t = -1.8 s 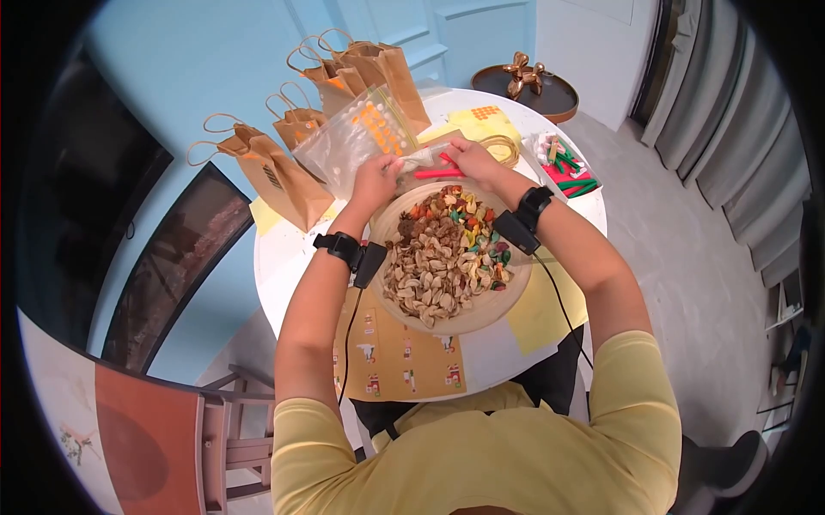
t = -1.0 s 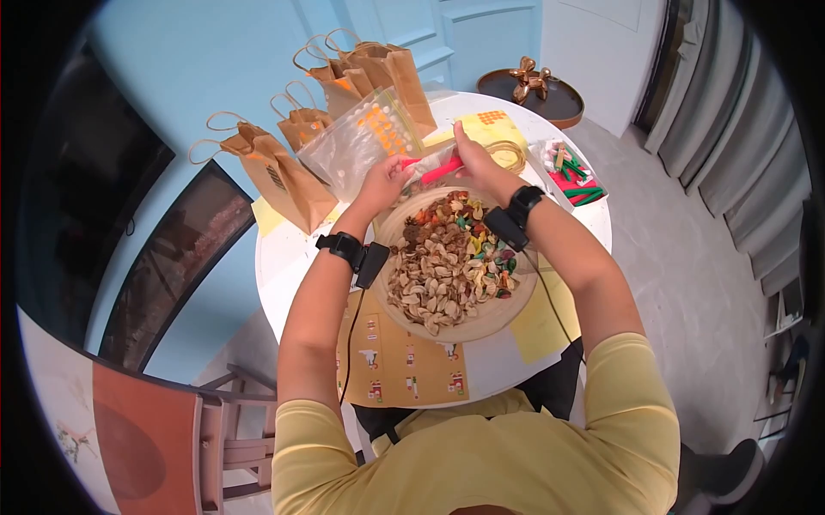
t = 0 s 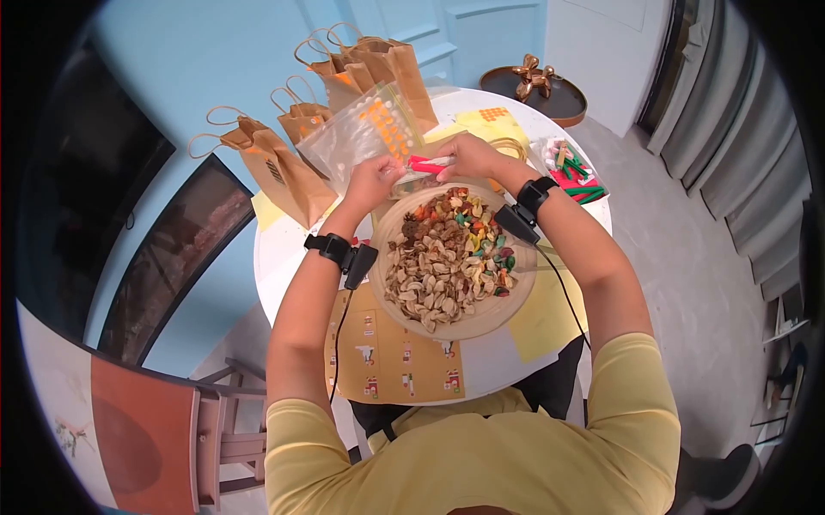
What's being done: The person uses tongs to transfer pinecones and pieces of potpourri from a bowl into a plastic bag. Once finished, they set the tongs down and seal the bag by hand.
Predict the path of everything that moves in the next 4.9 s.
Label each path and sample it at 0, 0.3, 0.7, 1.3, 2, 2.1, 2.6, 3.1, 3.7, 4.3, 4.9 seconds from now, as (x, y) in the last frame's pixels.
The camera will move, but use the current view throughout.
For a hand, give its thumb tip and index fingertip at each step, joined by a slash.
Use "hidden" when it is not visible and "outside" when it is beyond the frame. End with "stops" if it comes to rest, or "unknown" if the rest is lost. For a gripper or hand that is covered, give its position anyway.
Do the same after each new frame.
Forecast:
pink sealing clip: (427, 165) (423, 167) (417, 166) (423, 164) (420, 140) (418, 125) (426, 117) (432, 120) stops
clear bag full of potpourri: (423, 174) (421, 176) (426, 176) (429, 175) (400, 166) (401, 155) (417, 148) stops
metal tongs: (526, 267) (526, 267) (526, 267) (526, 267) (526, 267) (526, 267) (526, 267) (526, 267) (551, 257) stops
clear zip bag with yellow-green seal: (361, 133) (361, 133) (361, 133) (361, 133) (361, 133) (361, 133) (361, 133) (361, 133) (361, 133) (367, 128) (317, 121)
left hand: (401, 173)/(398, 168) (404, 172)/(401, 170) (419, 173)/(412, 166) (402, 165)/(393, 155) (328, 224)/(333, 222) (333, 225)/(336, 222) (342, 225)/(341, 222) (342, 227)/(340, 222) (345, 196)/(332, 182) (353, 125)/(345, 115) (282, 121)/(277, 120)
right hand: (441, 181)/(433, 162) (435, 182)/(425, 163) (430, 182)/(425, 165) (427, 180)/(429, 168) (421, 154)/(424, 140) (418, 139)/(421, 124) (424, 134)/(424, 115) (457, 159)/(457, 129) (528, 252)/(533, 270) (549, 242)/(549, 264) (551, 242)/(548, 264)

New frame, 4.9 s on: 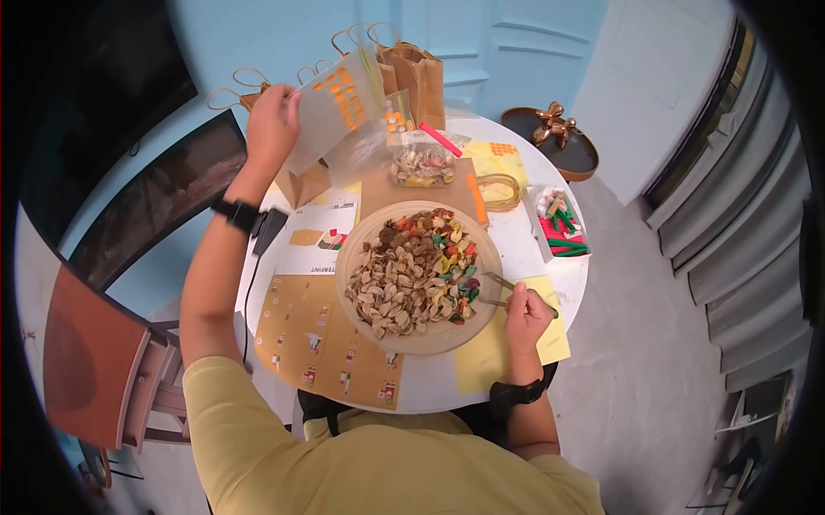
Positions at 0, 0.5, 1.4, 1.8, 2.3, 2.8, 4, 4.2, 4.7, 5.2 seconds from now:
metal tongs: (516, 294) (502, 291) (515, 296) (516, 298) (539, 292) (492, 275) (411, 262) (406, 249) (397, 229) (403, 237)
clear zip bag with yellow-green seal: (333, 109) (339, 230) (343, 210) (357, 204) (352, 188) (389, 219) (369, 218) (372, 228) (387, 193) (388, 230)
left hand: (299, 99)/(294, 97) (293, 257)/(298, 241) (332, 211)/(327, 211) (324, 197)/(325, 191) (305, 182)/(307, 178) (355, 210)/(355, 201) (338, 183)/(339, 178) (347, 191)/(347, 187) (352, 196)/(353, 191) (357, 198)/(357, 193)
right hand: (518, 283)/(510, 304) (516, 283)/(508, 305) (553, 308)/(527, 322) (544, 300)/(515, 308) (562, 288)/(541, 273) (497, 248)/(472, 261) (390, 265)/(397, 277) (401, 243)/(395, 264) (386, 238)/(398, 246) (384, 235)/(398, 242)

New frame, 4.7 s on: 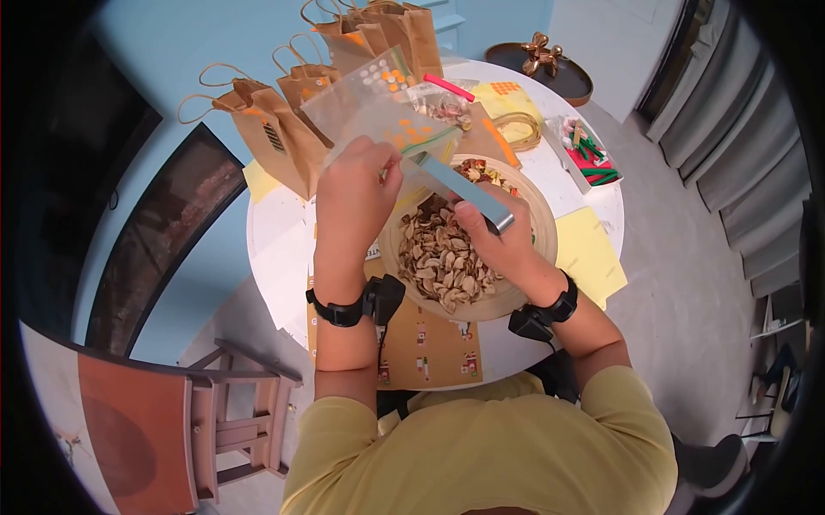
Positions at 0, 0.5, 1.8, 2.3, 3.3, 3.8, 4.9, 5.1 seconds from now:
metal tongs: (464, 192) (466, 199) (547, 215) (550, 266) (520, 168) (524, 165) (507, 137) (499, 135)
clear zip bag with yellow-green seal: (419, 154) (431, 195) (418, 176) (409, 181) (400, 178) stops
left hand: (393, 166)/(393, 161) (400, 167)/(399, 161) (401, 167)/(391, 152) (378, 181)/(364, 173) (375, 171)/(368, 167) stops
right hand: (456, 205)/(463, 210) (446, 202)/(455, 206) (522, 225)/(537, 225) (523, 281)/(520, 248) (496, 178)/(495, 169) (503, 168)/(500, 162) (485, 145)/(485, 136) (477, 145)/(478, 134)

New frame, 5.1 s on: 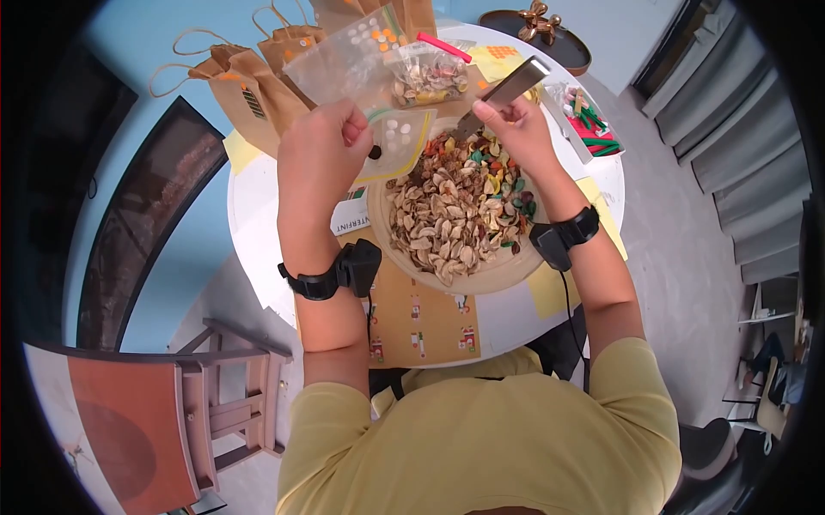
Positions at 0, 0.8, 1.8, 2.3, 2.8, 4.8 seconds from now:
metal tongs: (503, 97) (515, 82) (477, 81) (515, 117) (492, 79) (517, 116)
right hand: (478, 106)/(479, 95) (494, 84)/(486, 71) (457, 82)/(449, 74) (497, 123)/(496, 117) (468, 87)/(462, 74) (491, 130)/(498, 123)

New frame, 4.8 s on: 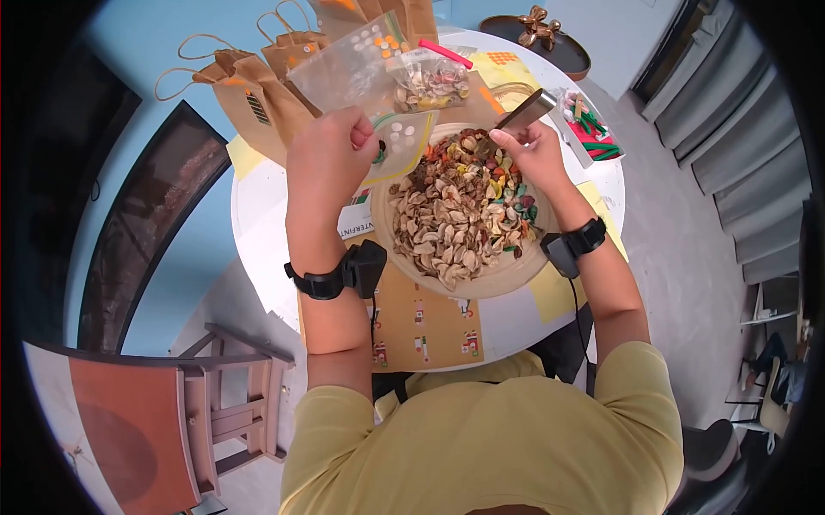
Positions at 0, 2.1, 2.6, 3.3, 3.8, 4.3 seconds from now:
metal tongs: (518, 121) (523, 113) (471, 88) (530, 108) (570, 146) (548, 145)
right hand: (493, 136)/(500, 129) (511, 106)/(514, 115) (460, 75)/(458, 90) (519, 99)/(519, 101) (558, 136)/(561, 142) (538, 134)/(538, 142)

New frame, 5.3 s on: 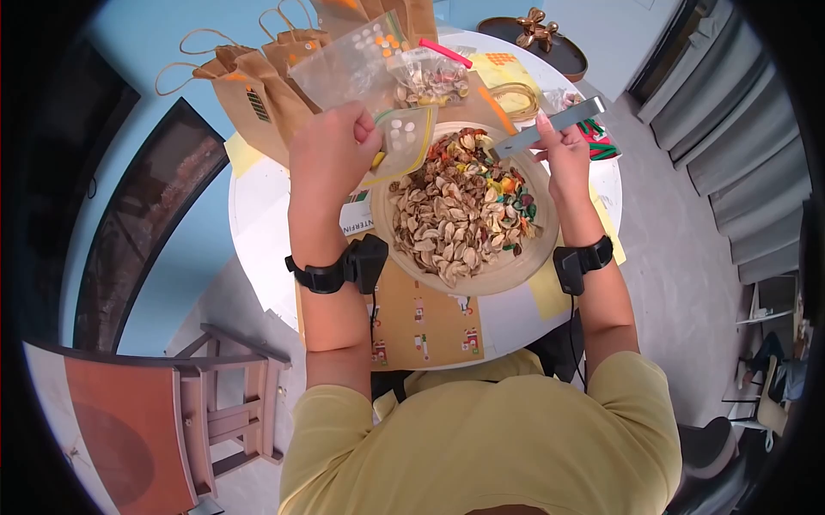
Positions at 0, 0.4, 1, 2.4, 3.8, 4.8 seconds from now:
metal tongs: (549, 127) (497, 98) (554, 155) (476, 83) (546, 137) (557, 141)
right hand: (538, 116)/(536, 119) (497, 87)/(488, 89) (549, 142)/(549, 150) (476, 67)/(474, 74) (545, 122)/(543, 131) (552, 126)/(554, 133)

